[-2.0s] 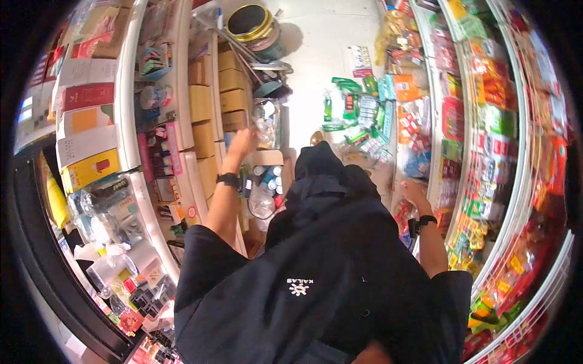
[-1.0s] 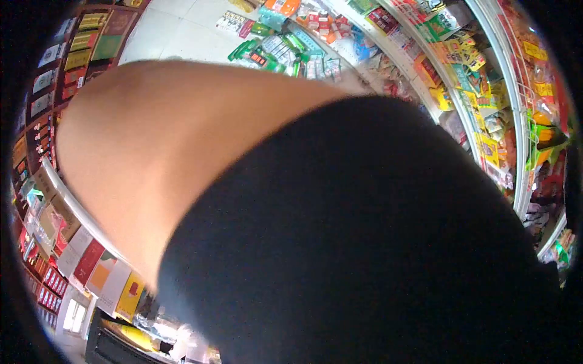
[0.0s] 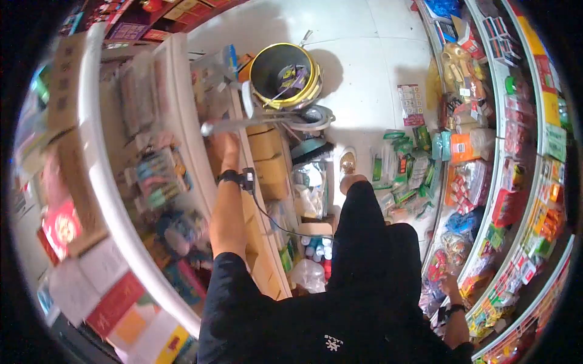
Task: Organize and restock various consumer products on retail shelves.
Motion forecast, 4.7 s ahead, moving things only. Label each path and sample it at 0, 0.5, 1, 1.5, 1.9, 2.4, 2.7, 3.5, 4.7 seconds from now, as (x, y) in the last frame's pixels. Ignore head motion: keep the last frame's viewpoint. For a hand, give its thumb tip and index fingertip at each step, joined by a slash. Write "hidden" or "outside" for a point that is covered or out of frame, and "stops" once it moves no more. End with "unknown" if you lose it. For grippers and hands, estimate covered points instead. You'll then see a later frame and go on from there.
grey cleaning cloth: hidden (208, 116) (348, 238) (479, 322) (487, 327) (489, 339) (498, 361) hidden hidden
left hand: (233, 126)/(221, 121) (217, 126)/(209, 122) (328, 250)/(320, 234) (474, 314)/(485, 290) (479, 313)/(491, 294) (478, 328)/(487, 315) (492, 350)/(506, 340) unknown
right hand: (440, 276)/(440, 275) (442, 251)/(440, 248) (434, 273)/(442, 258) (478, 337)/(485, 338) (495, 342)/(504, 340) (504, 353)/(513, 348) unknown

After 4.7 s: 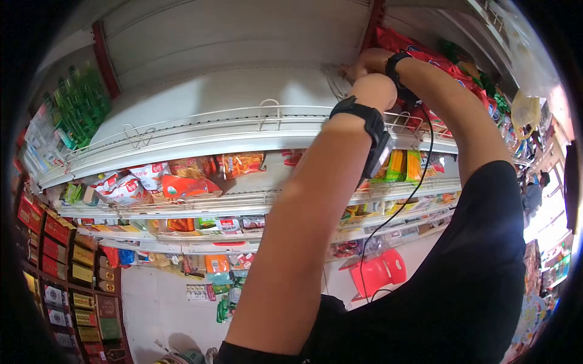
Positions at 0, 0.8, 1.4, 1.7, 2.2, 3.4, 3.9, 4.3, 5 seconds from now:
grey cleaning cloth: (339, 82) (294, 85) (211, 81) (171, 98) (143, 103) (128, 112) (129, 121) (144, 123) (222, 107)
left hand: (375, 103)/(377, 98) (274, 83)/(274, 73) (182, 97)/(191, 80) (143, 112)/(151, 104) (123, 114)/(126, 107) (111, 130)/(119, 117) (109, 139)/(115, 127) (114, 140)/(124, 128) (193, 121)/(203, 110)
right hand: (355, 75)/(358, 74) (279, 74)/(281, 69) (200, 92)/(211, 83) (154, 105)/(165, 94) (134, 106)/(144, 91) (122, 110)/(138, 101) (123, 117)/(138, 102) (138, 115)/(147, 110) (255, 106)/(244, 93)

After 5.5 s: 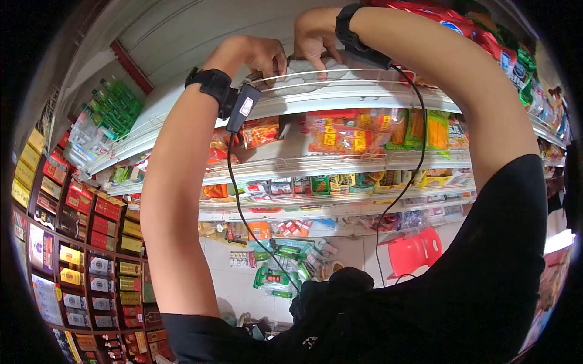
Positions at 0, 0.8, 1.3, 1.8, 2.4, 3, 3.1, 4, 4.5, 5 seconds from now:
grey cleaning cloth: (301, 76) (351, 65) (284, 63) (253, 68) (193, 89) (184, 88) (184, 88) (182, 92) (183, 87) (185, 92)
left hand: (272, 83)/(284, 74) (337, 75)/(338, 66) (316, 58)/(312, 52) (223, 77)/(225, 63) (178, 102)/(181, 94) (177, 104)/(175, 96) (177, 103)/(175, 95) (178, 102)/(178, 96) (176, 103)/(177, 97) (168, 106)/(169, 99)
right hand: (334, 77)/(327, 51) (379, 75)/(363, 69) (326, 44)/(321, 39) (266, 62)/(262, 59) (193, 77)/(187, 78) (126, 98)/(127, 93) (125, 98)/(126, 93) (126, 103)/(128, 100) (135, 94)/(133, 90) (177, 95)/(193, 83)

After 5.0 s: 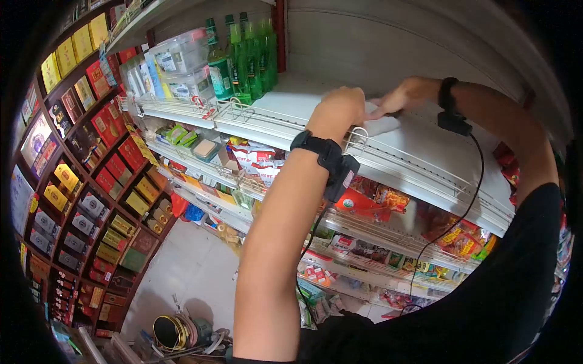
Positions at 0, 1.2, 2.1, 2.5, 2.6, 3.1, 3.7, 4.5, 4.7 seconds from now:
grey cleaning cloth: (378, 120) (319, 93) (407, 131) (460, 163) (466, 172) (458, 168) (353, 119) (310, 100) (312, 76)
left hand: (362, 124)/(359, 113) (303, 104)/(316, 99) (418, 151)/(424, 142) (471, 174)/(471, 169) (476, 177)/(472, 169) (458, 168)/(454, 148) (326, 116)/(323, 101) (286, 96)/(285, 93) (299, 74)/(297, 63)
right hand: (365, 114)/(370, 110) (323, 86)/(337, 78) (437, 136)/(437, 136) (485, 173)/(490, 164) (490, 182)/(494, 173) (474, 187)/(489, 190) (366, 142)/(379, 133) (310, 106)/(314, 98) (322, 68)/(319, 67)

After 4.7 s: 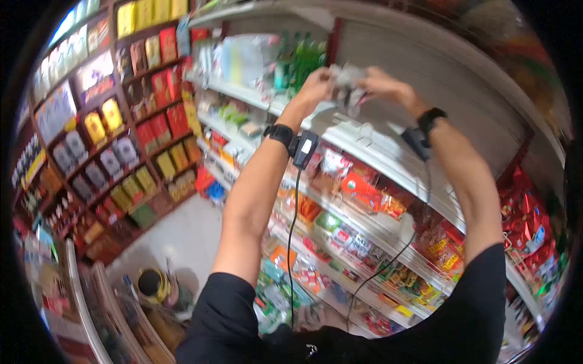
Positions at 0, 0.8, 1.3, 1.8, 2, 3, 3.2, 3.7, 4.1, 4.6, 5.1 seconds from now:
grey cleaning cloth: (346, 88) (227, 276) (222, 322) (223, 351) (229, 354) outside outside (211, 355) stops
left hand: (336, 82)/(336, 76) (206, 298)/(188, 277) (197, 325)/(193, 320) (210, 348)/(206, 345) (210, 355)/(207, 354) outside outside outside (191, 329)/(194, 328) (227, 237)/(228, 230) (349, 117)/(345, 104)
right hand: (349, 80)/(349, 80) (210, 291)/(207, 280) (251, 310)/(251, 306) (307, 324)/(310, 326) (306, 325)/(310, 326) (298, 326)/(301, 327) (295, 325)/(297, 326) (283, 321)/(285, 322) (287, 305)/(288, 305) (317, 221)/(314, 211) (359, 56)/(360, 51)

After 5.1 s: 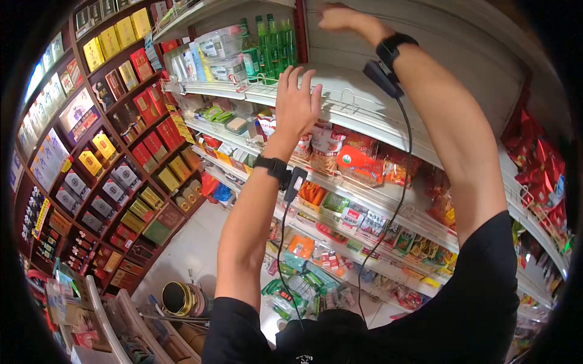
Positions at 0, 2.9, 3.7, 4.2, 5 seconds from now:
green-topped packet with black and orange label: hidden (345, 296) (345, 296) (346, 294) (329, 311)
left hand: (319, 86)/(312, 73) (280, 189)/(281, 184) (304, 342)/(305, 340) (334, 321)/(334, 318) (332, 315)/(330, 315)
right hand: (318, 22)/(319, 17) (369, 241)/(368, 234) (356, 318)/(359, 319) (345, 300)/(351, 293) (344, 304)/(348, 302)

